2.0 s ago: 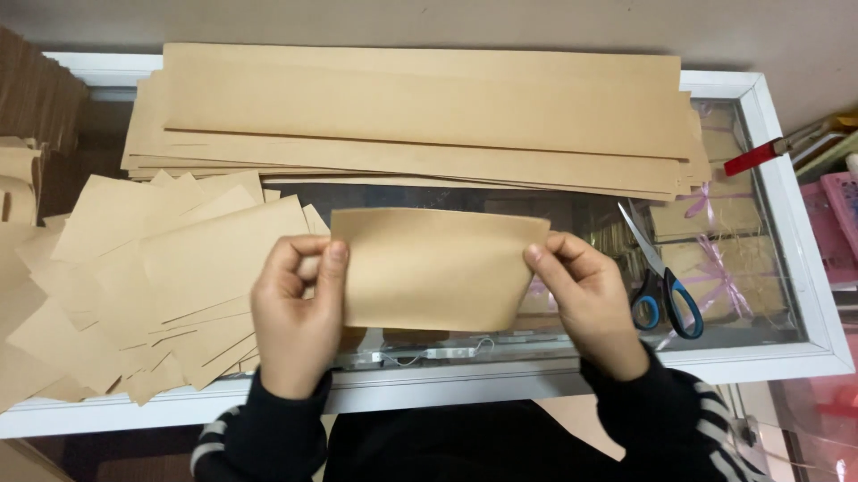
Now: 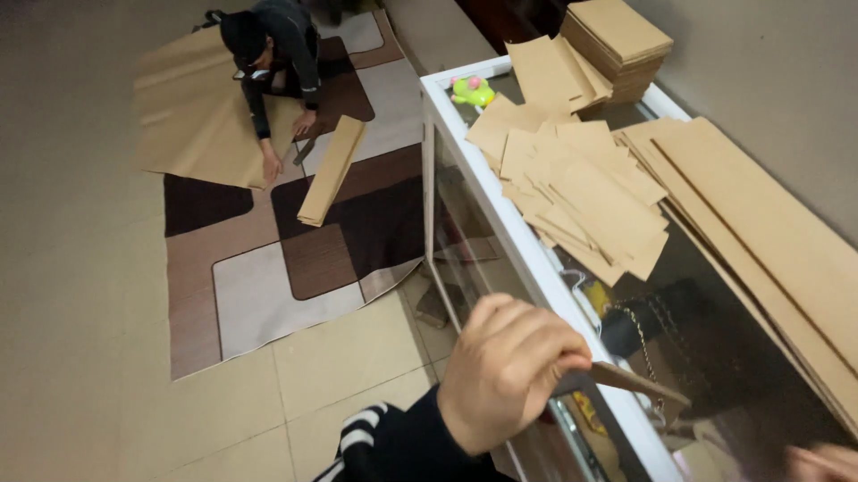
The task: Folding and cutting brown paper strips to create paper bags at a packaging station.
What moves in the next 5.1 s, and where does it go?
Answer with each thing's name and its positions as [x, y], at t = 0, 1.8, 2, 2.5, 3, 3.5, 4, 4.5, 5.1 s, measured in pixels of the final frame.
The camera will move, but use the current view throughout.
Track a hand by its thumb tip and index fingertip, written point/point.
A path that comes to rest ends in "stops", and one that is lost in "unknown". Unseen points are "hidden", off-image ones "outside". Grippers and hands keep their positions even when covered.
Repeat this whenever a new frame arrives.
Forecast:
folded brown paper piece: [627, 380] [269, 438] [246, 441] [369, 347] [565, 289] [689, 251] [783, 212] [785, 188] [782, 190]
black and blue scissors: outside outside outside outside outside outside [800, 370] [828, 270] outside
left hand: [593, 353]/[580, 352] outside outside [428, 403]/[454, 419] [619, 345]/[629, 356] [715, 301]/[714, 299] [825, 265]/[836, 289] [826, 242]/[841, 265] [826, 247]/[833, 267]

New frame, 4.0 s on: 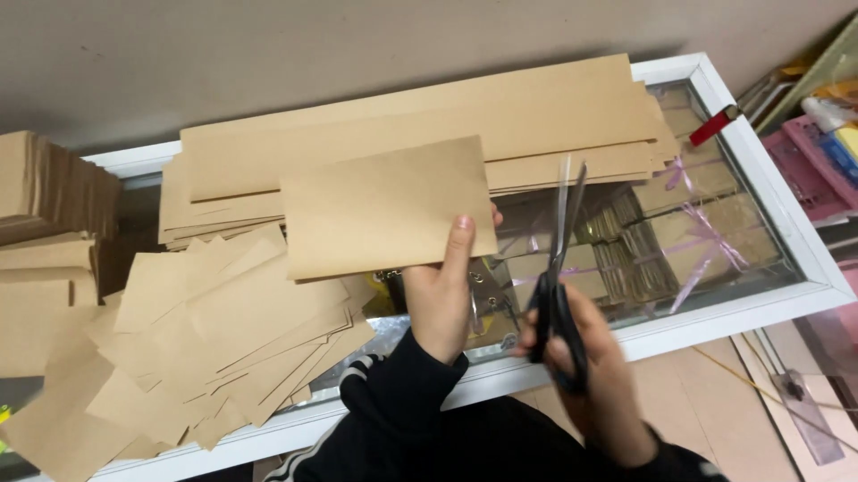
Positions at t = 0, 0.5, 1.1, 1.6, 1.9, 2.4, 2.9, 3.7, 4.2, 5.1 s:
folded brown paper piece: [389, 209] [364, 202] [366, 206] [369, 207] [366, 208] [365, 210] [365, 209] [406, 221] [398, 223] [417, 236]
black and blue scissors: [554, 284] [496, 282] [505, 265] [506, 270] [501, 266] [499, 269] [497, 268] [514, 259] [508, 262] [524, 255]
left hand: [465, 217]/[483, 209] [443, 207]/[460, 190] [446, 207]/[455, 190] [447, 205]/[449, 186] [445, 207]/[443, 187] [440, 206]/[441, 187] [438, 204]/[435, 185] [472, 228]/[480, 218] [468, 228]/[472, 213] [492, 241]/[495, 229]
right hand: [562, 310]/[544, 284] [479, 355]/[488, 267] [493, 350]/[496, 261] [493, 346]/[496, 261] [490, 345]/[496, 262] [489, 342]/[494, 262] [487, 336]/[493, 260] [499, 330]/[506, 258] [498, 324]/[506, 253] [503, 321]/[514, 254]

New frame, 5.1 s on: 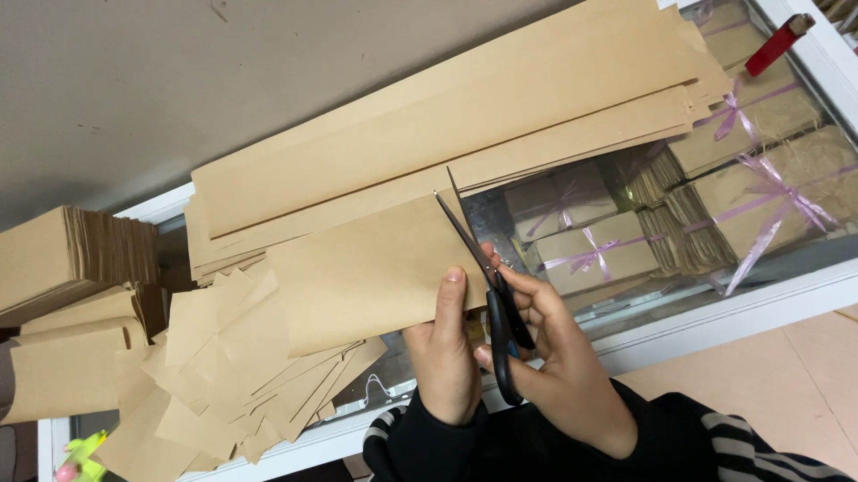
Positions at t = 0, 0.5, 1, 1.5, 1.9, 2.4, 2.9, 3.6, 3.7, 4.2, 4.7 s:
folded brown paper piece: [375, 274] [379, 280] [379, 283] [404, 265] [562, 179] [696, 148] [669, 143] [393, 229] [334, 273] [259, 327] [259, 327]
black and blue scissors: [492, 284] [493, 285] [492, 285] [525, 281] [662, 242] [776, 221] [772, 217] [604, 248] [585, 246] [546, 259] [642, 226]
long brown paper strip: [449, 120] [449, 120] [449, 120] [449, 120] [449, 120] [449, 120] [449, 120] [449, 120] [449, 120] [449, 120] [450, 103]
left hand: [455, 271]/[468, 249] [456, 272]/[470, 255] [457, 270]/[477, 252] [493, 260]/[508, 248] [651, 211]/[668, 208] [791, 185]/[766, 185] [757, 180]/[721, 173] [463, 247]/[448, 237] [398, 275]/[400, 277] [366, 340]/[386, 326] [225, 212]/[217, 235]
right hand: [481, 355]/[494, 273] [483, 353]/[498, 276] [485, 346]/[497, 272] [518, 336]/[532, 266] [640, 287]/[670, 234] [733, 242]/[777, 218] [738, 238]/[768, 222] [593, 298]/[622, 245] [581, 299]/[604, 245] [551, 307]/[565, 251] [635, 276]/[662, 225]

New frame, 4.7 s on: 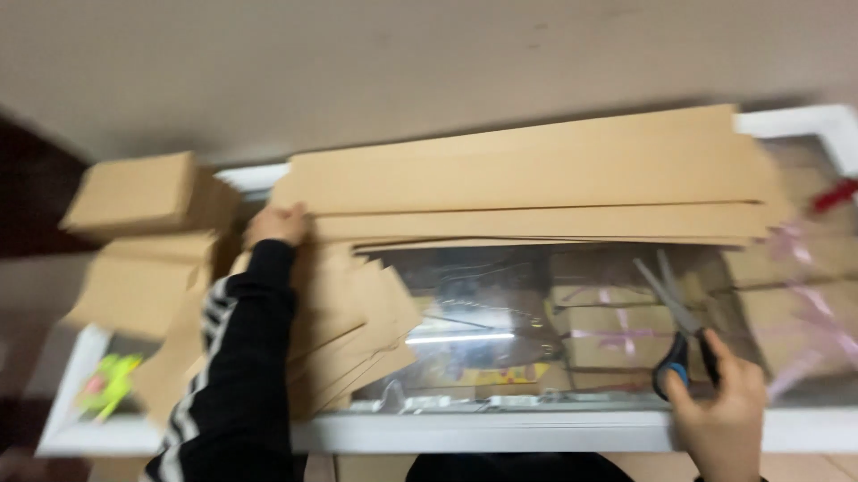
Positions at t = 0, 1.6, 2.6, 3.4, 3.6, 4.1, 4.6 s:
black and blue scissors: [688, 328] [769, 335] stops
long brown paper strip: [523, 167] [391, 341] [498, 333] [540, 331] [548, 333] [542, 336] [563, 326]
right hand: [671, 374]/[709, 332] [495, 373]/[488, 347] [529, 331]/[521, 323] [688, 292]/[680, 287] [695, 292]/[695, 280] [682, 318]/[702, 327] [728, 282]/[738, 301]

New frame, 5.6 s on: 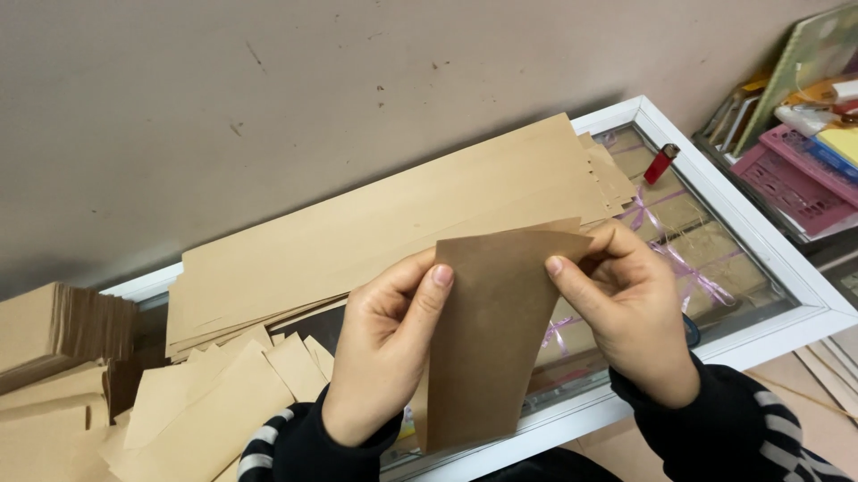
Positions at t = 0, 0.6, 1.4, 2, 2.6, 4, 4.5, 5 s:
long brown paper strip: [485, 335] [493, 331] [493, 331] [518, 320] [499, 305] hidden hidden hidden
left hand: [444, 273]/[475, 250] [441, 270]/[469, 251] [442, 269]/[466, 250] [494, 330]/[485, 336] [338, 333]/[345, 342] unknown
right hand: [556, 263]/[576, 267] [557, 262]/[550, 243] [560, 258]/[549, 237] [562, 203]/[564, 214] [678, 216]/[673, 220] [726, 438]/[711, 410] [625, 395]/[594, 382] outside

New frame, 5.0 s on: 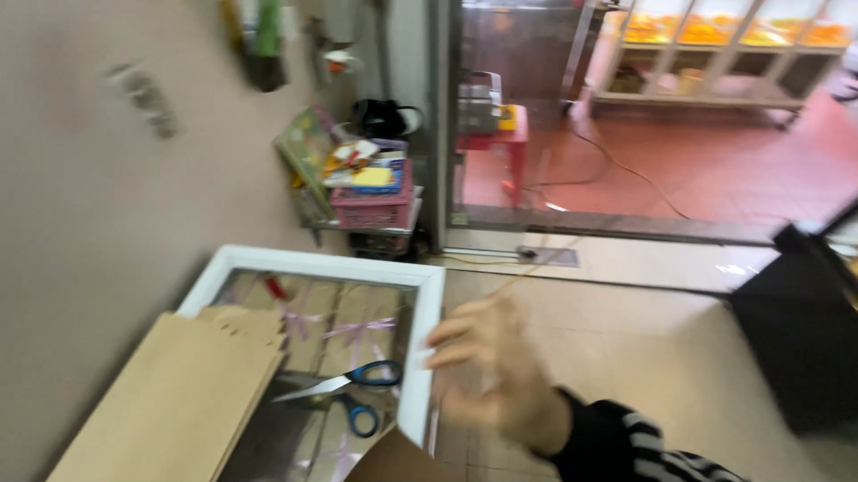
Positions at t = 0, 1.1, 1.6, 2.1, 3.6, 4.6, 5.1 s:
long brown paper strip: hidden [627, 355] [574, 380] [454, 375] [394, 447] [450, 397] outside
right hand: [435, 377]/[428, 366] [692, 331]/[691, 335] [631, 357]/[636, 362] [622, 333]/[621, 337] [473, 381]/[484, 388] [478, 344]/[475, 340] [290, 415]/[283, 415]

